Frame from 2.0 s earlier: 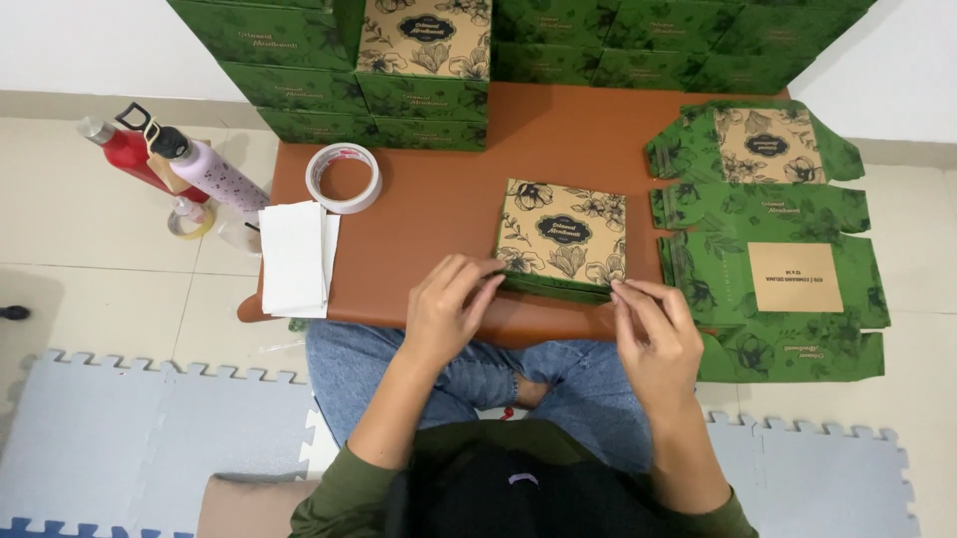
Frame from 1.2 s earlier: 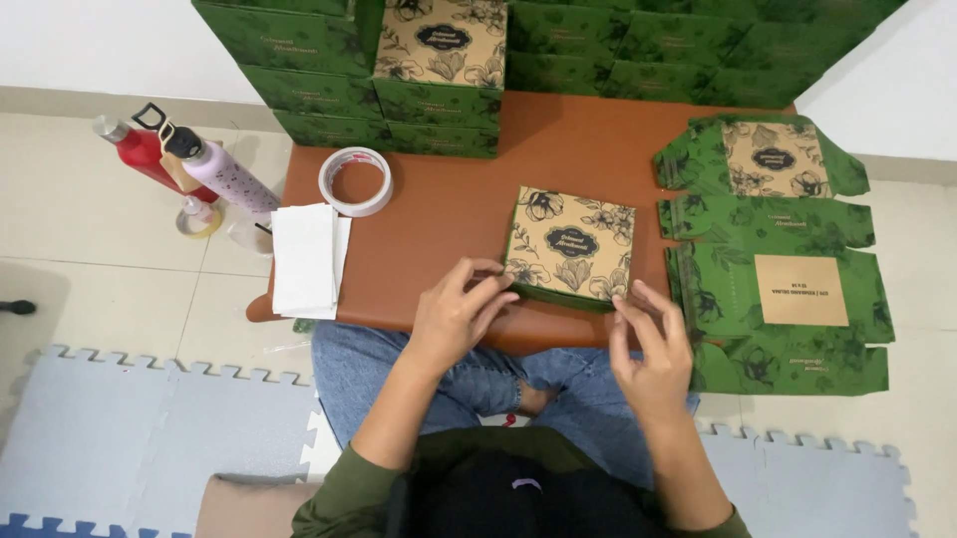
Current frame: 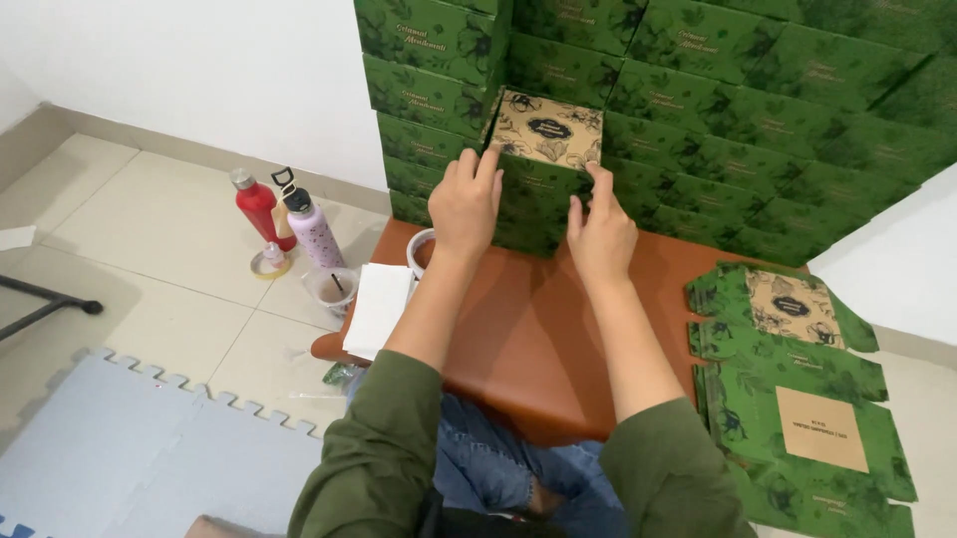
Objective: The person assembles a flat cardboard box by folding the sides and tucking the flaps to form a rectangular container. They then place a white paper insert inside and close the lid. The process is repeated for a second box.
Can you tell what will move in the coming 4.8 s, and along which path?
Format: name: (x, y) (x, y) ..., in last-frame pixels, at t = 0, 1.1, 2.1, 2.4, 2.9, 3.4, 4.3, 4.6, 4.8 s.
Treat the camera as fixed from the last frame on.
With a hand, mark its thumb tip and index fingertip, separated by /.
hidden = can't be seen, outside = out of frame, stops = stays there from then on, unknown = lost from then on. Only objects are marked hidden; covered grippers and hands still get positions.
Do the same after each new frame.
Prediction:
foldable green and tan cardboard box blank: (804, 392) (804, 392) (804, 392) (804, 392) (804, 392) (809, 395) (627, 358) (612, 374) (611, 362)
left hand: (497, 170)/(494, 150) (678, 449)/(698, 400) (725, 466)/(735, 399) (735, 457)/(743, 392) (735, 456)/(745, 391) (734, 457)/(743, 385) (525, 472)/(571, 446) (543, 460)/(553, 446) (549, 402)/(537, 399)
right hand: (575, 202)/(587, 169) (721, 482)/(733, 454) (789, 516)/(774, 460) (789, 509)/(769, 461) (740, 507)/(768, 463) (813, 522)/(813, 467) (681, 492)/(667, 509) (666, 517)/(672, 498) (616, 466)/(639, 457)

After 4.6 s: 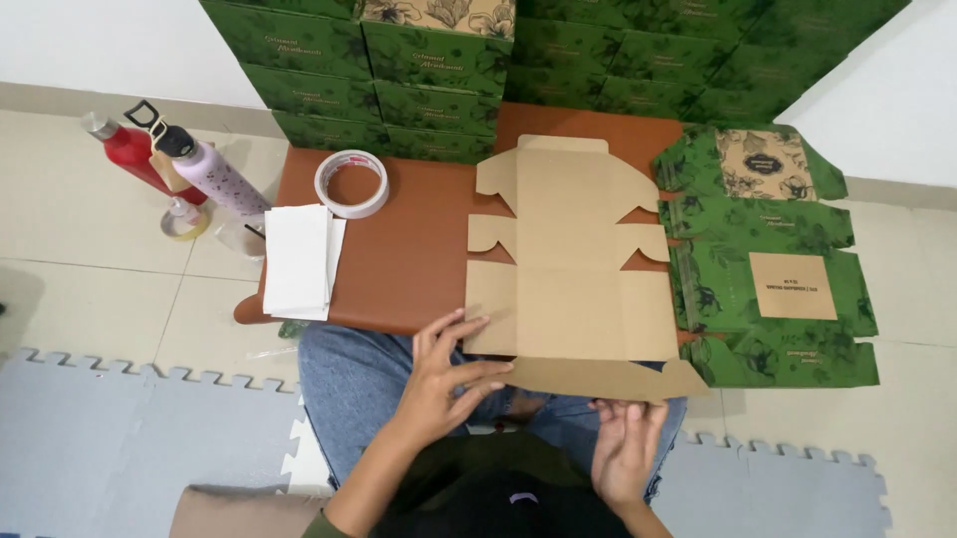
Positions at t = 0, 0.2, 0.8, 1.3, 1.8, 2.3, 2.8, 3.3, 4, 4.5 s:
foldable green and tan cardboard box blank: (570, 272) (565, 259) (553, 261) (551, 276) (539, 272) (542, 276) (520, 276) (515, 279) (517, 282) (565, 293)
left hand: (501, 383)/(509, 366) (498, 321)/(487, 320) (483, 323)/(472, 310) (458, 271)/(447, 238) (468, 242)/(465, 209) (471, 235)/(477, 209) (544, 276)/(522, 225) (540, 278)/(524, 234) (553, 309)/(552, 285) (491, 303)/(504, 301)
right hand: (634, 408)/(640, 386) (580, 370)/(602, 357) (635, 372)/(596, 326) (621, 298)/(627, 279) (561, 360)/(517, 329) (510, 335)/(481, 301) (535, 352)/(551, 305) (557, 286)/(572, 248) (591, 310)/(603, 300) (668, 285)/(674, 254)

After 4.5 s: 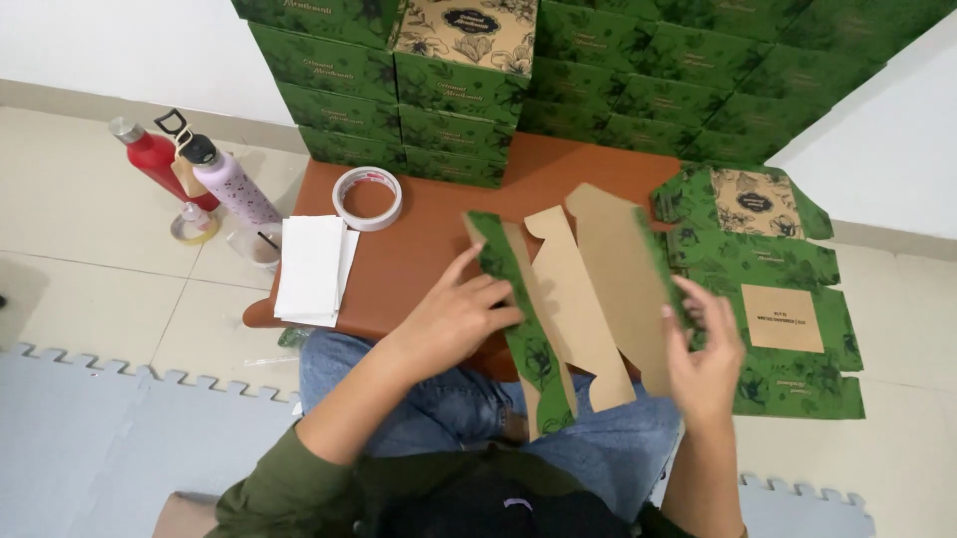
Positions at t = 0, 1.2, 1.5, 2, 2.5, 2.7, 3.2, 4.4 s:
foldable green and tan cardboard box blank: (576, 309) (565, 294) (584, 265) (587, 265) (581, 274) (579, 281) (596, 284) (600, 240)
left hand: (503, 316)/(515, 315) (563, 386)/(567, 358) (591, 373)/(604, 325) (612, 383)/(615, 313) (606, 371)/(596, 312) (608, 373)/(595, 310) (605, 367)/(598, 307) (589, 351)/(609, 334)
right hand: (671, 309)/(678, 280) (620, 224)/(629, 206) (607, 189)/(609, 156) (652, 342)/(651, 302) (635, 373)/(640, 333) (647, 371)/(638, 334) (673, 363)/(649, 333) (670, 357)/(646, 345)

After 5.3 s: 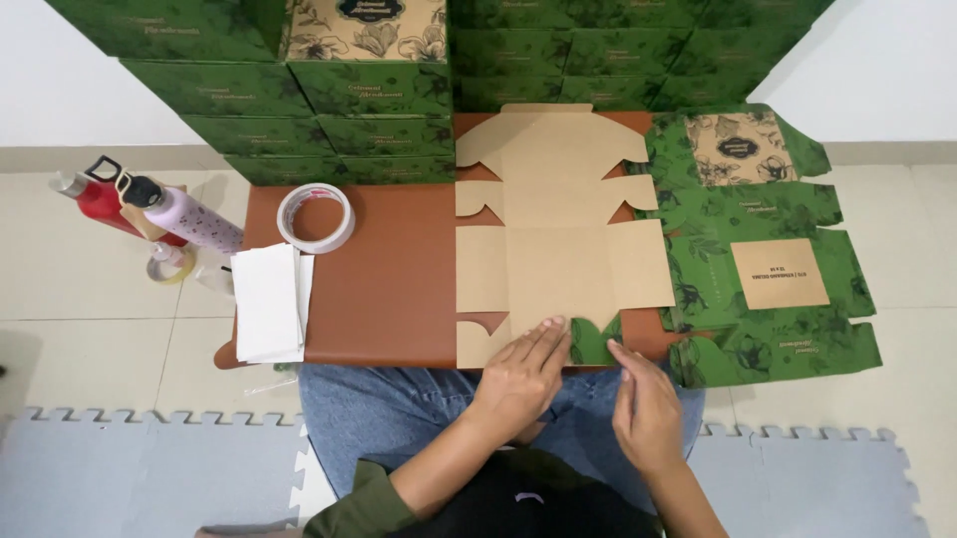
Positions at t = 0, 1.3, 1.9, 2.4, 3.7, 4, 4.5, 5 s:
foldable green and tan cardboard box blank: (558, 236) (551, 236) (558, 237) (556, 240) (553, 288) (561, 285) (562, 284) (573, 293)
left hand: (553, 356)/(570, 333) (533, 344)/(506, 340) (534, 354)/(547, 303) (549, 275)/(533, 240) (520, 263)/(512, 256) (517, 262)/(515, 242) (530, 212)/(529, 189) (538, 205)/(535, 176)
right hand: (626, 373)/(613, 345) (616, 297)/(596, 270) (596, 275)/(589, 230) (594, 275)/(577, 242) (597, 274)/(584, 260) (597, 218)/(589, 206) (589, 211)/(584, 197) (626, 217)/(612, 187)

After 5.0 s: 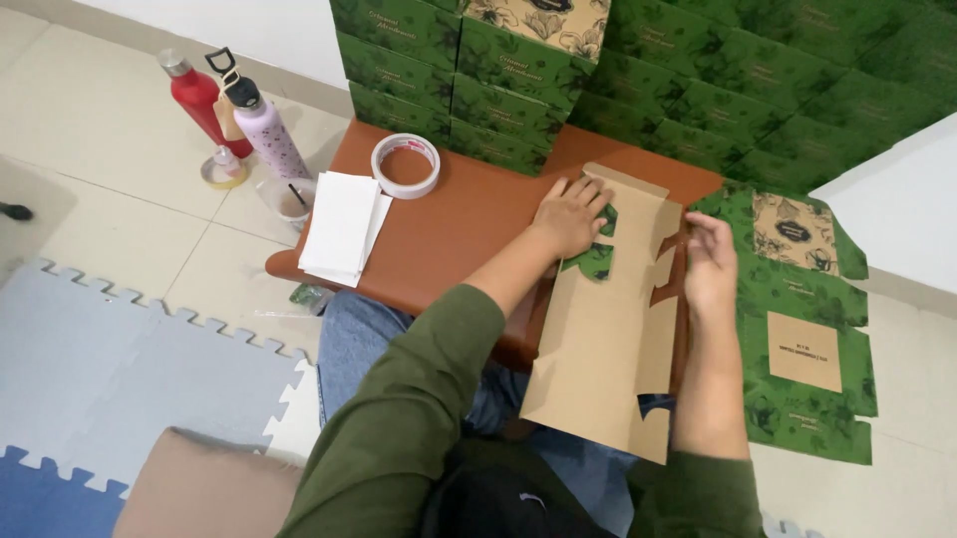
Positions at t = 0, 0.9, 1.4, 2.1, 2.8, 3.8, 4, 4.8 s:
foldable green and tan cardboard box blank: (610, 309) (578, 334) (558, 275) (567, 255) (572, 256) (618, 291) (625, 289) (637, 292)
left hand: (605, 220)/(609, 194) (504, 271)/(481, 234) (451, 286)/(433, 258) (581, 311)/(578, 311) (579, 318)/(578, 320) (553, 316)/(584, 342) (558, 319)/(587, 343) (600, 320)/(598, 340)
right hand: (696, 249)/(693, 217) (666, 450)/(727, 412) (726, 324)/(715, 281) (676, 348)/(669, 341) (647, 349)/(639, 352) (615, 397)/(623, 404) (626, 401)/(637, 411) (629, 392)/(627, 391)

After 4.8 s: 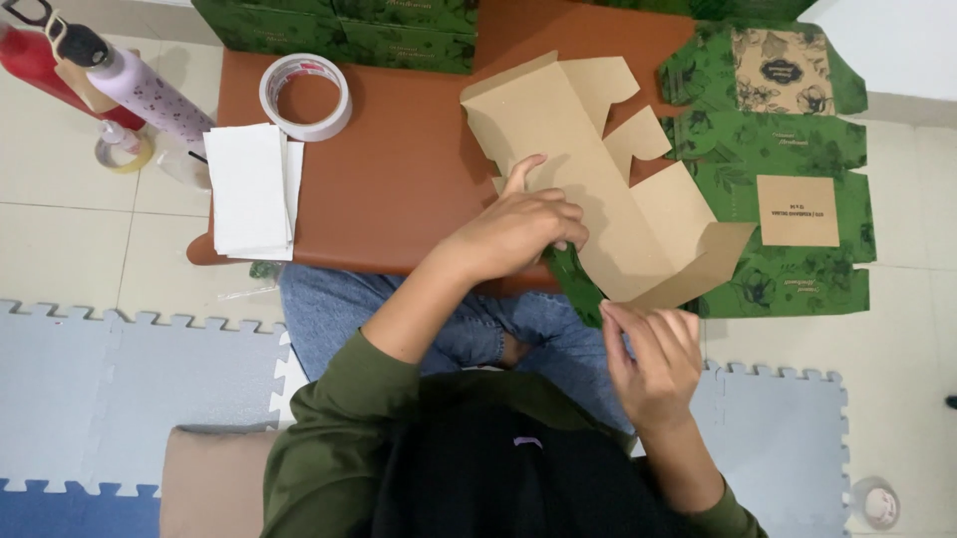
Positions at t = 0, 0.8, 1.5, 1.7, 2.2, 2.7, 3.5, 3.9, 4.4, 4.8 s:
foldable green and tan cardboard box blank: (601, 191) (599, 190) (599, 169) (575, 164) (514, 172) (520, 167) (528, 166) (531, 172) (530, 168) (542, 148)
left hand: (567, 231)/(569, 254) (581, 267)/(579, 277) (511, 176)/(552, 168) (547, 278)/(553, 239) (459, 315)/(449, 316) (459, 268)/(458, 264) (481, 263)/(469, 270) (479, 259)/(469, 267) (491, 266)/(476, 276) (452, 270)/(448, 230)
right hand: (606, 308)/(603, 308) (590, 296)/(586, 301) (665, 309)/(666, 299) (586, 310)/(584, 304) (538, 264)/(526, 260) (509, 253)/(515, 245) (610, 239)/(603, 217) (569, 240)/(546, 248) (526, 252)/(501, 248) (582, 234)/(563, 229)

